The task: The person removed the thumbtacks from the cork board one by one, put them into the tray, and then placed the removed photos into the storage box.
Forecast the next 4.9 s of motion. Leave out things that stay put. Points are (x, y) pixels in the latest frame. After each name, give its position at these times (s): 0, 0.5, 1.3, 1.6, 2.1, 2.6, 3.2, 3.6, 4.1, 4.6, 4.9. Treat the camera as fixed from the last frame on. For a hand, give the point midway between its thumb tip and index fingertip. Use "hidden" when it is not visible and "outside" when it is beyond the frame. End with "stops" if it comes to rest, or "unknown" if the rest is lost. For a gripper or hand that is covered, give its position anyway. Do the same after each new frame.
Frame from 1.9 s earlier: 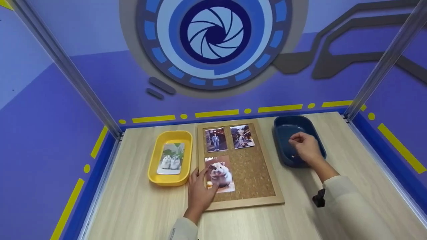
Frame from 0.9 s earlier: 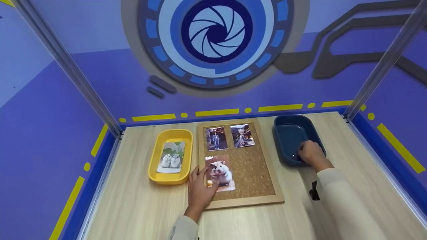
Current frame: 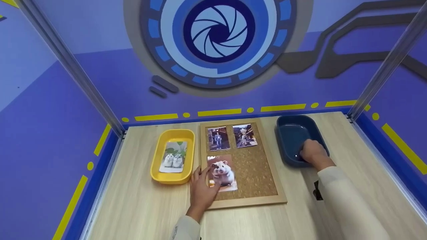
right hand: (305, 156) (300, 141) (271, 145) (256, 155) (242, 168) (235, 168) (233, 167) (234, 168) stops

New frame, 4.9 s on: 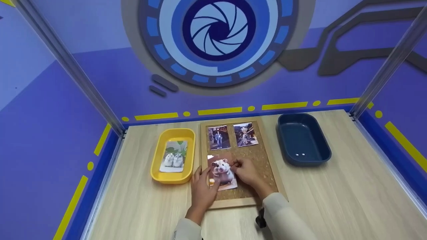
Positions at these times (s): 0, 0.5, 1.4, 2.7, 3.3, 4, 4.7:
left hand: (217, 175) (218, 180) (161, 172) (167, 173) stops

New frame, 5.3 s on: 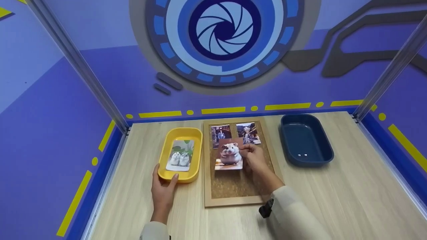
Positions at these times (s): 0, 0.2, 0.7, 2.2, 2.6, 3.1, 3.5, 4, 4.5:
single hamster photo: (230, 154) (227, 153) (219, 154) (190, 153) (181, 155) (179, 157) stops
right hand: (241, 153) (239, 152) (233, 153) (202, 153) (193, 154) (189, 157) (191, 160) (191, 153) (201, 148)

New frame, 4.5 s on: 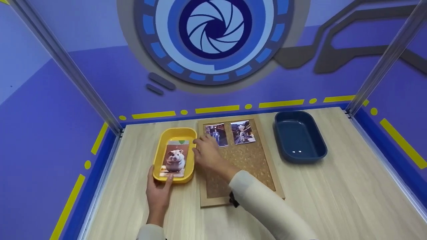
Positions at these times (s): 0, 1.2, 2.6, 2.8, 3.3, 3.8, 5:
left hand: (165, 172) (164, 172) (222, 160) (227, 154) (234, 144) (242, 140) (241, 139)
right hand: (195, 147) (256, 160) (259, 161) (258, 162) (258, 161) (256, 158) (247, 137)

